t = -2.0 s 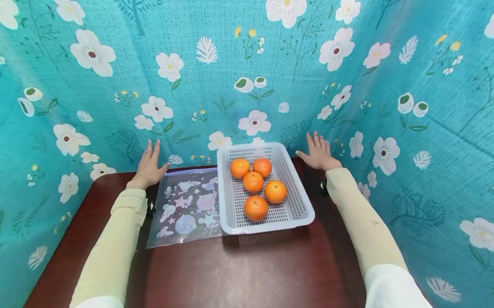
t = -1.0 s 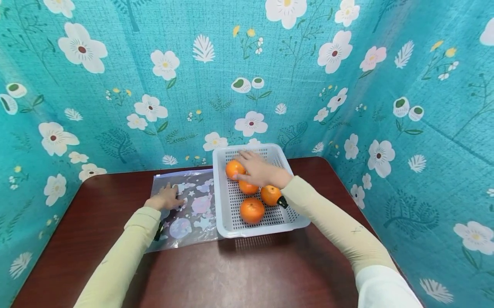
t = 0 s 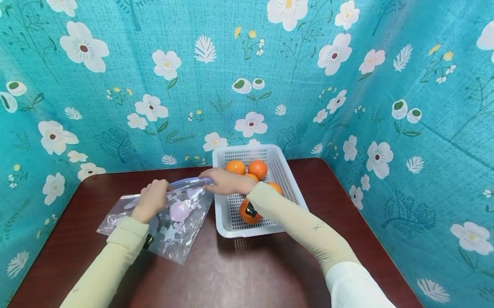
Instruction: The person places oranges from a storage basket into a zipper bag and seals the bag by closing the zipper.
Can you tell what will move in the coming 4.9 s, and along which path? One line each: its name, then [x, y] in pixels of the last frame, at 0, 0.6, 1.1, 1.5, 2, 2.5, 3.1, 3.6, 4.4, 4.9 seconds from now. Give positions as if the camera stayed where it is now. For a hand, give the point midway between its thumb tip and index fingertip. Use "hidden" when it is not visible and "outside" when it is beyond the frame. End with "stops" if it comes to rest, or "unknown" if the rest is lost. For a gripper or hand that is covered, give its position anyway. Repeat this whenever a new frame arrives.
clear patterned zipper bag: [164, 217] [150, 201] [155, 189] [162, 191] [170, 198] [175, 204] [179, 205] [181, 201] [187, 194] [188, 193]
left hand: [171, 193] [159, 185] [158, 177] [163, 178] [175, 174] [186, 177] [188, 173] [193, 176] [184, 167] [171, 165]
right hand: [204, 182] [198, 173] [195, 188] [195, 189] [197, 187] [196, 192] [190, 184] [196, 179] [199, 182] [209, 182]

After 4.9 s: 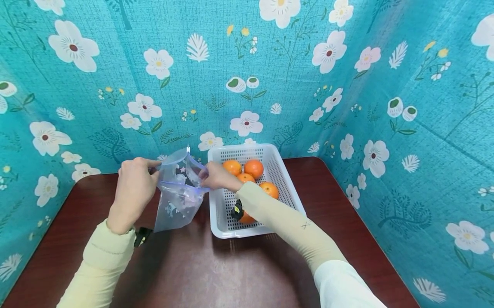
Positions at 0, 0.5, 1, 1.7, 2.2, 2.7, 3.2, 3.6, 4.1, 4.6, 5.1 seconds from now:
clear patterned zipper bag: [180, 193] [179, 191] [175, 198] [175, 201] [169, 208] [169, 207] stops
left hand: [163, 166] [147, 170] [161, 165] [157, 167] [166, 171] [166, 174] [167, 175] [168, 174] [168, 171] stops
right hand: [203, 182] [216, 177] [204, 183] [207, 184] [201, 184] [223, 190] [246, 206] [248, 212] [248, 215] [248, 216] [246, 212]

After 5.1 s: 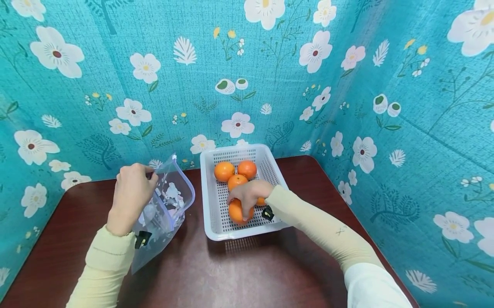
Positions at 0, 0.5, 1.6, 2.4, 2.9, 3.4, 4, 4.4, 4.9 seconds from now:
orange: [241, 211] [239, 205] [219, 187] [197, 185] [190, 186] [185, 186] [184, 189] [184, 190] [182, 193]
right hand: [240, 213] [237, 208] [219, 188] [198, 188] [190, 189] [186, 189] [184, 191] [184, 192] [181, 195]

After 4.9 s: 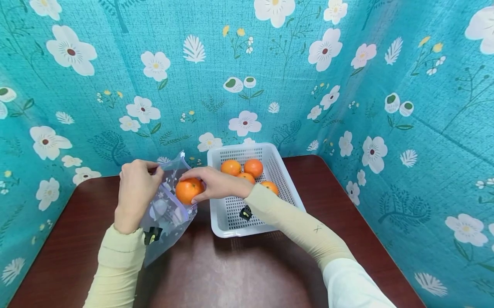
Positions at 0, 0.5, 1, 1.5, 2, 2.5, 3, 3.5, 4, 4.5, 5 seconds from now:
orange: [190, 191] [188, 197] [154, 218] [154, 217] [153, 219] [154, 218] stops
orange: [245, 179] [245, 179] [245, 179] [245, 179] [245, 179] [251, 183] [251, 185] [251, 185] [250, 189] [248, 186] [243, 184]
right hand: [189, 192] [188, 190] [193, 184] [207, 176] [229, 184] [246, 186] [252, 186] [251, 187] [247, 189] [244, 188] [240, 186]

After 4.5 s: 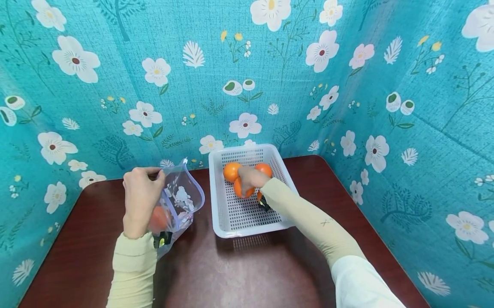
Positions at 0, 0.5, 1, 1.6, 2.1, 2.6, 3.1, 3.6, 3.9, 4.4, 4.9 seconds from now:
orange: [244, 187] [239, 185] [234, 182] [230, 177] [223, 177] [218, 175] [210, 175] [197, 179] [192, 182] [188, 186] [186, 193]
right hand: [245, 189] [241, 187] [237, 181] [233, 179] [227, 177] [222, 176] [214, 174] [201, 179] [196, 182] [193, 185] [188, 193]

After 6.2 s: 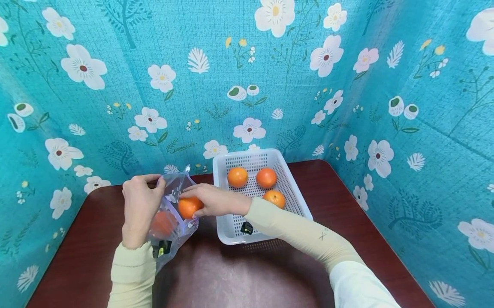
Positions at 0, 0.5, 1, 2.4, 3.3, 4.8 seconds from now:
orange: [191, 207] [190, 211] [178, 228] [163, 231] stops
right hand: [189, 208] [188, 213] [190, 204] [271, 203] [271, 206] [270, 209]

